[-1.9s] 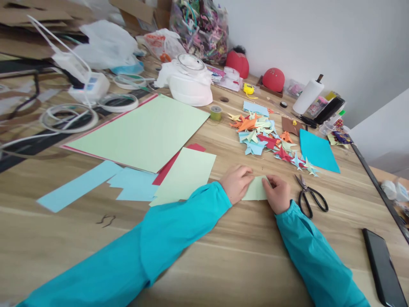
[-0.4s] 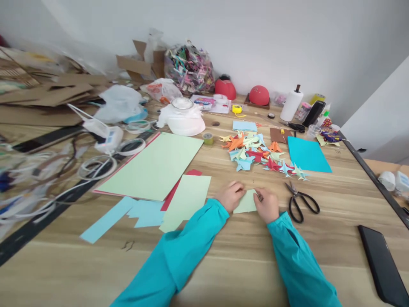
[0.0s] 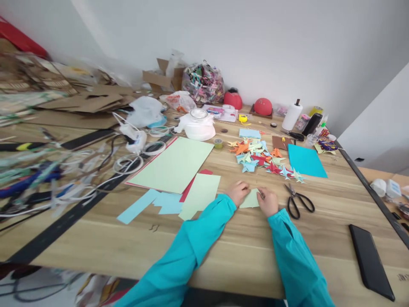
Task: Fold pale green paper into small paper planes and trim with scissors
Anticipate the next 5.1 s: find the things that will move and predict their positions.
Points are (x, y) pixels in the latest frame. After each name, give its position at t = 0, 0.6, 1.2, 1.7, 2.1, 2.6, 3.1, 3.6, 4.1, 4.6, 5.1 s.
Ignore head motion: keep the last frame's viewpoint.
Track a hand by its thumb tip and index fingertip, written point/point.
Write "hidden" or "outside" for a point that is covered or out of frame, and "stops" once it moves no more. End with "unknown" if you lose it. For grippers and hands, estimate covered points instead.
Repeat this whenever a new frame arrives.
left hand: (248, 192)/(251, 192) (245, 200)/(251, 196) stops
right hand: (259, 193)/(256, 189) (259, 199)/(257, 196) (258, 199)/(256, 198) (258, 198)/(254, 198) (257, 203)/(250, 200) (258, 202)/(254, 197) (258, 205)/(250, 202) (258, 200)/(254, 194) (257, 202)/(251, 200) (258, 204)/(251, 203) (258, 205)/(251, 203)

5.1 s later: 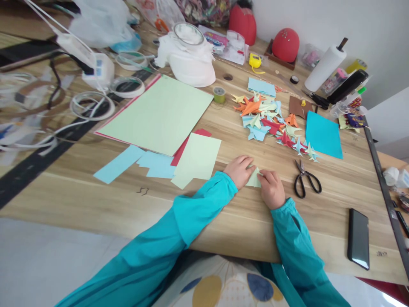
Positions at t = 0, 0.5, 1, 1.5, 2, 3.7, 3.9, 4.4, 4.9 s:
left hand: (252, 171)/(256, 167) (252, 171)/(256, 167) (252, 171)/(257, 167) (250, 170)/(256, 164) (253, 175)/(258, 172) (255, 178)/(259, 173) stops
right hand: (263, 180)/(255, 176) (264, 180)/(256, 176) (263, 180)/(256, 176) (262, 179)/(256, 176) (261, 179)/(256, 176) (265, 190)/(265, 182) (268, 190)/(267, 186) (260, 183)/(260, 176) (263, 184)/(263, 177)

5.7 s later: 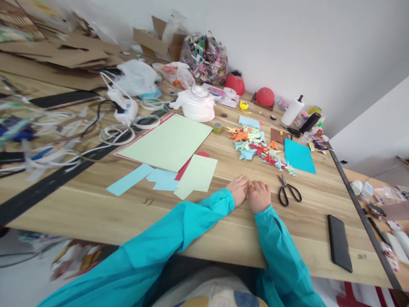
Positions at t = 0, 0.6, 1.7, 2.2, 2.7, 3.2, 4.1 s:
left hand: (249, 189)/(250, 187) (242, 184)/(241, 177) (241, 187)/(247, 183) stops
right hand: (250, 189)/(249, 187) (249, 186)/(249, 186) (247, 183)/(245, 181) (247, 183)/(245, 177) unknown

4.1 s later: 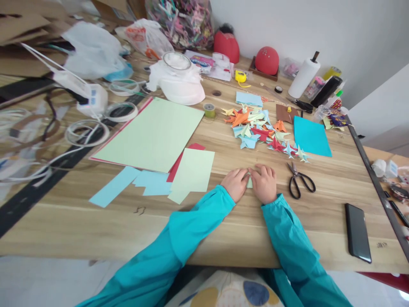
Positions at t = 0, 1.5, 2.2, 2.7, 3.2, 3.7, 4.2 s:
left hand: (247, 181)/(250, 176) (247, 182)/(251, 178) (247, 181)/(250, 178) (245, 181)/(249, 176) (245, 183)/(249, 176) (247, 187)/(250, 177) (244, 197)/(245, 183)

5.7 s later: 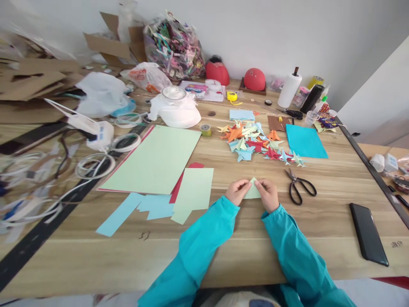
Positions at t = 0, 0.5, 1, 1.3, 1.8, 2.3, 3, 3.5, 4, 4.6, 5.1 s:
small pale green paper: (253, 190) (253, 191) (253, 197) (254, 201) (254, 204) (253, 203) (255, 204) (257, 202) (258, 197) (254, 206) (255, 204)
left hand: (253, 183)/(251, 189) (254, 185)/(250, 190) (255, 188)/(249, 194) (257, 193)/(249, 199) (257, 195)/(251, 199) (256, 195)/(255, 198) (258, 194)/(255, 198) (258, 191)/(247, 197) (257, 188)/(241, 196) (260, 199)/(249, 203) (260, 199)/(252, 200)
right hand: (256, 182)/(254, 188) (254, 183)/(251, 186) (251, 187)/(251, 190) (252, 188)/(257, 195) (252, 189)/(257, 196) (251, 189)/(257, 198) (253, 188)/(258, 198) (256, 185)/(263, 195) (259, 181)/(265, 192) (251, 190)/(259, 199) (253, 188)/(256, 198)

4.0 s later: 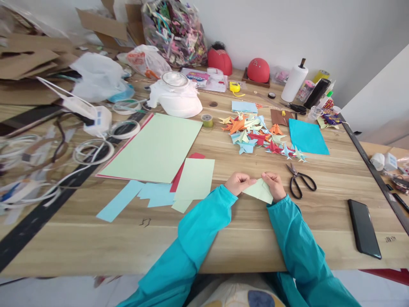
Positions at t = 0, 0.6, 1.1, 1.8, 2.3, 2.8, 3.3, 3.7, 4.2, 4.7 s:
small pale green paper: (259, 190) (255, 198) (256, 197) (255, 198) (256, 197) (255, 193) (250, 182) (249, 187) stops
left hand: (259, 181)/(243, 188) (261, 192)/(250, 195) (261, 191)/(253, 193) (259, 193)/(256, 194) (260, 193)/(256, 192) (259, 191)/(256, 190) (249, 168)/(251, 176) (255, 175)/(250, 182) stops
right hand: (261, 174)/(266, 185) (253, 182)/(260, 192) (255, 180)/(257, 190) (253, 184)/(259, 193) (255, 180)/(257, 191) (256, 178)/(258, 189) (256, 178)/(260, 184) (253, 179)/(256, 187) (250, 183)/(253, 188) (249, 183)/(252, 188)

